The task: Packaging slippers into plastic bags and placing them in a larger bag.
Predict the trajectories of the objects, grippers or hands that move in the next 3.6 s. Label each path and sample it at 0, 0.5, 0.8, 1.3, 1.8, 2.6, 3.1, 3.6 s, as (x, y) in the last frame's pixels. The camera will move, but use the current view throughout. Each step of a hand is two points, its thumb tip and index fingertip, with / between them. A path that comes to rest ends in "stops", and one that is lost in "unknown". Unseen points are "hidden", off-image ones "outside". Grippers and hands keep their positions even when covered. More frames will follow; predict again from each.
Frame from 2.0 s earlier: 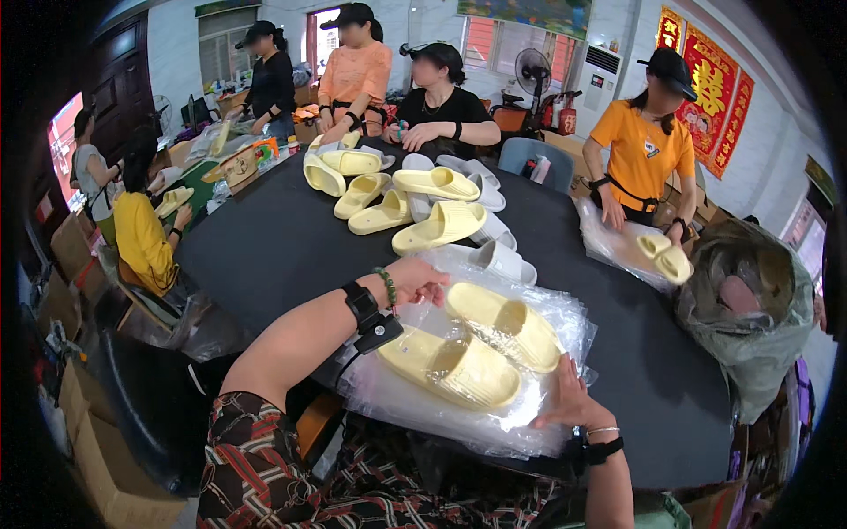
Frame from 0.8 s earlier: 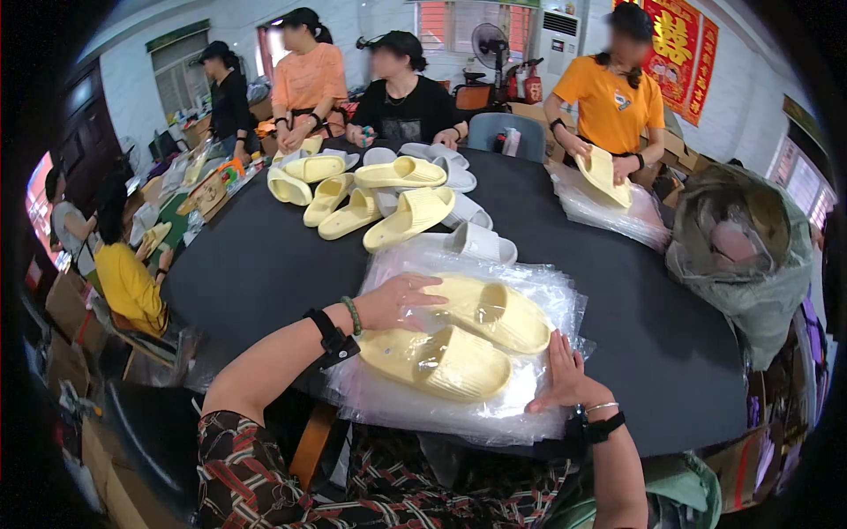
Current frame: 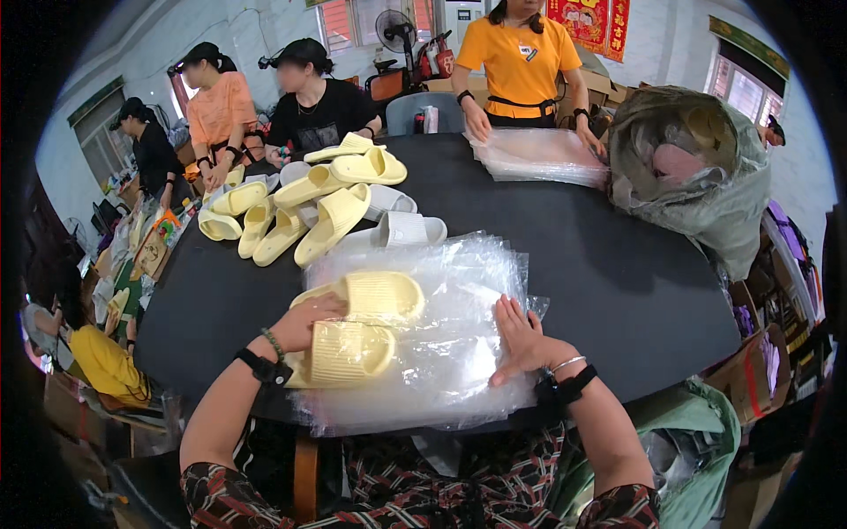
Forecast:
pair of yellow slippers: (351, 328) (339, 331) (269, 301) (408, 310) (441, 332) (310, 340) (431, 329) (425, 311)
left hand: (334, 336)/(347, 319) (329, 318)/(336, 314) (254, 309)/(252, 302) (405, 304)/(395, 297) (447, 321)/(442, 310) (292, 325)/(288, 321) (436, 305)/(433, 299) (426, 290)/(426, 285)

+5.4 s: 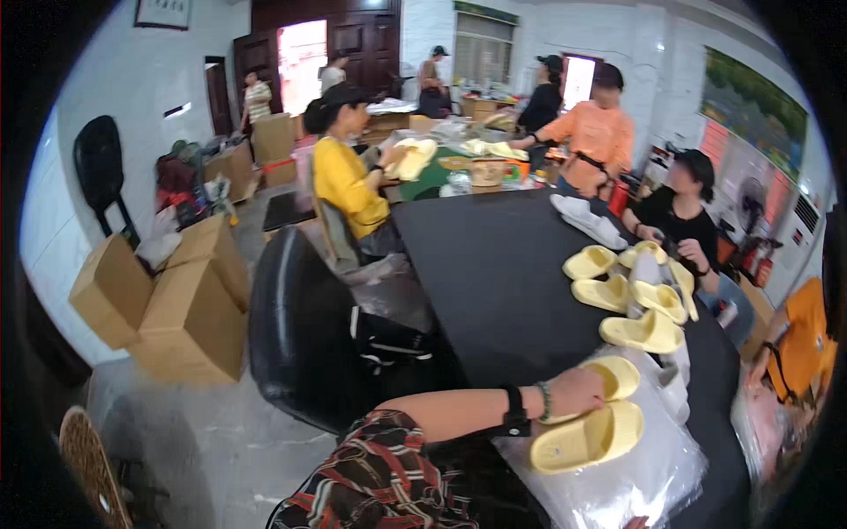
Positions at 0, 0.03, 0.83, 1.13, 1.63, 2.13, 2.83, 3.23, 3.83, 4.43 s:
pair of yellow slippers: (590, 417) (590, 417) (586, 416) (565, 366) (515, 256) stops
left hand: (595, 408)/(592, 402) (597, 410)/(595, 403) (596, 407)/(583, 405) (571, 351)/(561, 352) (531, 252)/(526, 242) (587, 498)/(616, 467) (576, 489)/(598, 461) (538, 510)/(582, 474) (564, 497)/(589, 473) (561, 477)/(588, 457)

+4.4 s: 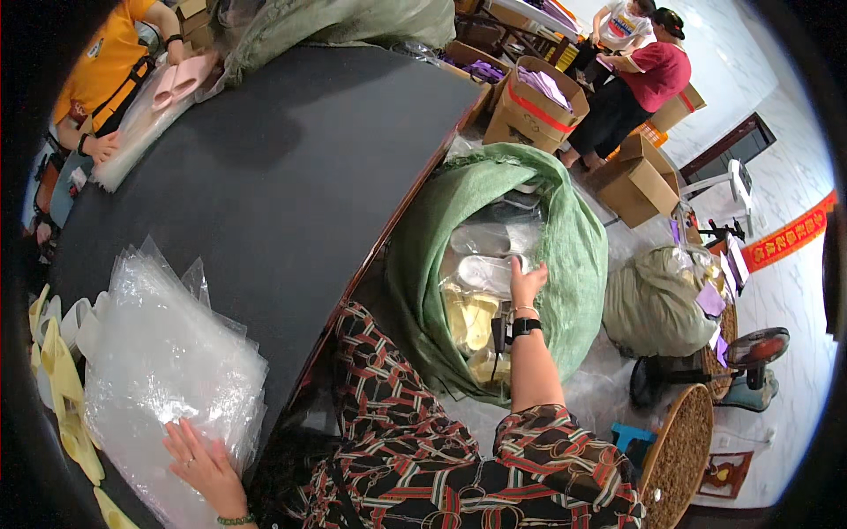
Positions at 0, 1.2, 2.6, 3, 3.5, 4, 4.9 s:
pair of black slippers: (510, 209) (413, 224) (147, 364) (139, 393) (160, 401) (160, 386) (140, 404)
clear plastic bag: (510, 212) (409, 204) (146, 359) (140, 403) (157, 408) (160, 398) (143, 422)
left hand: (212, 442)/(179, 421) (210, 473)/(183, 449) (148, 489)/(136, 473) unknown
right hand: (512, 258)/(542, 260) (609, 22)/outside (212, 245)/(208, 208) (205, 304)/(181, 263) (150, 260)/(155, 250) (143, 262)/(143, 249) (242, 355)/(197, 318)

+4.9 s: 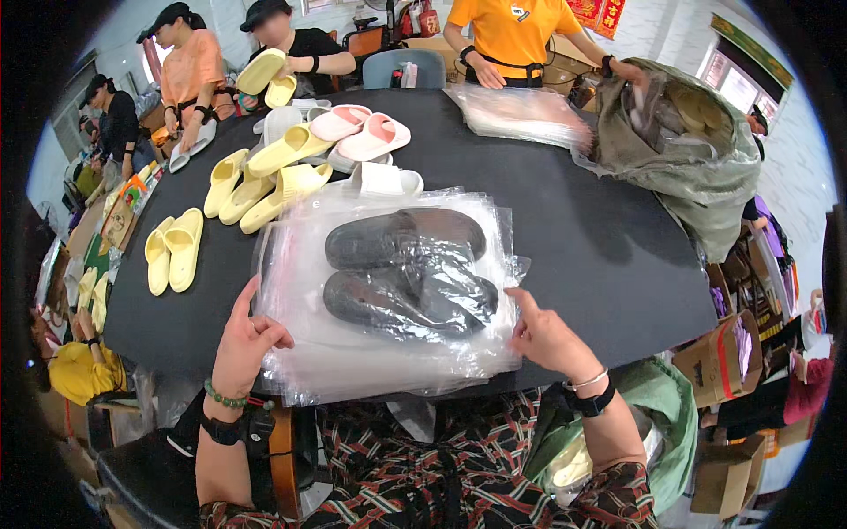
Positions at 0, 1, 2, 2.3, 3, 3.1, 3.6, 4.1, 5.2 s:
pair of black slippers: (410, 272) (402, 276) (411, 273) (360, 279) (184, 276) (178, 251) (423, 276) (345, 270) (376, 313)
clear plastic bag: (394, 280) (381, 280) (390, 278) (391, 292) (377, 295) stops
left hand: (282, 333)/(259, 280) (342, 304)/(364, 259) (423, 273)/(424, 264) (366, 281)/(358, 274) (178, 275)/(164, 281) (177, 251)/(164, 259) (437, 270)/(430, 264) (363, 260)/(352, 260) (390, 310)/(381, 303)
right hand: (510, 341)/(510, 292) (510, 327)/(505, 235) (507, 329)/(506, 238) (508, 333)/(503, 248) (471, 360)/(462, 270) (452, 378)/(445, 293) (439, 363)/(458, 323) (438, 361)/(453, 301) (462, 339)/(485, 295)

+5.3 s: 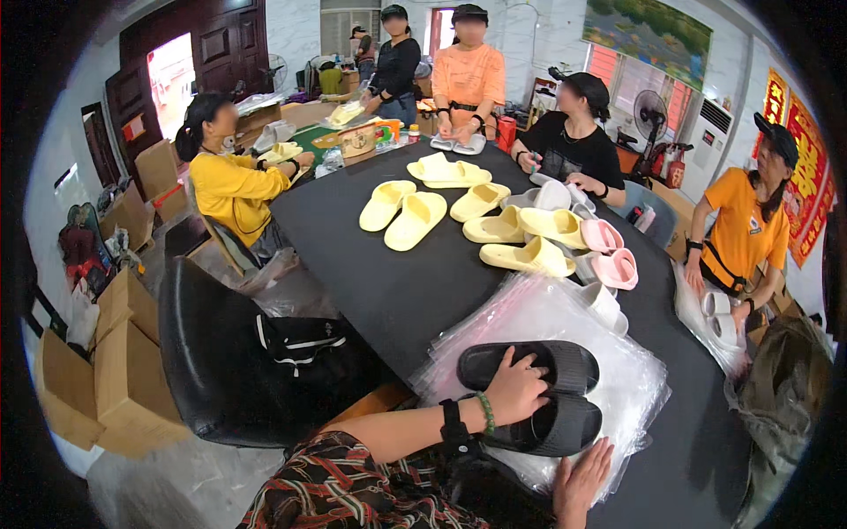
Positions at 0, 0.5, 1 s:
pair of black slippers: (533, 397) (491, 352) (489, 355)
left hand: (543, 402)/(539, 392) (496, 356)/(489, 347) (474, 349)/(472, 330)

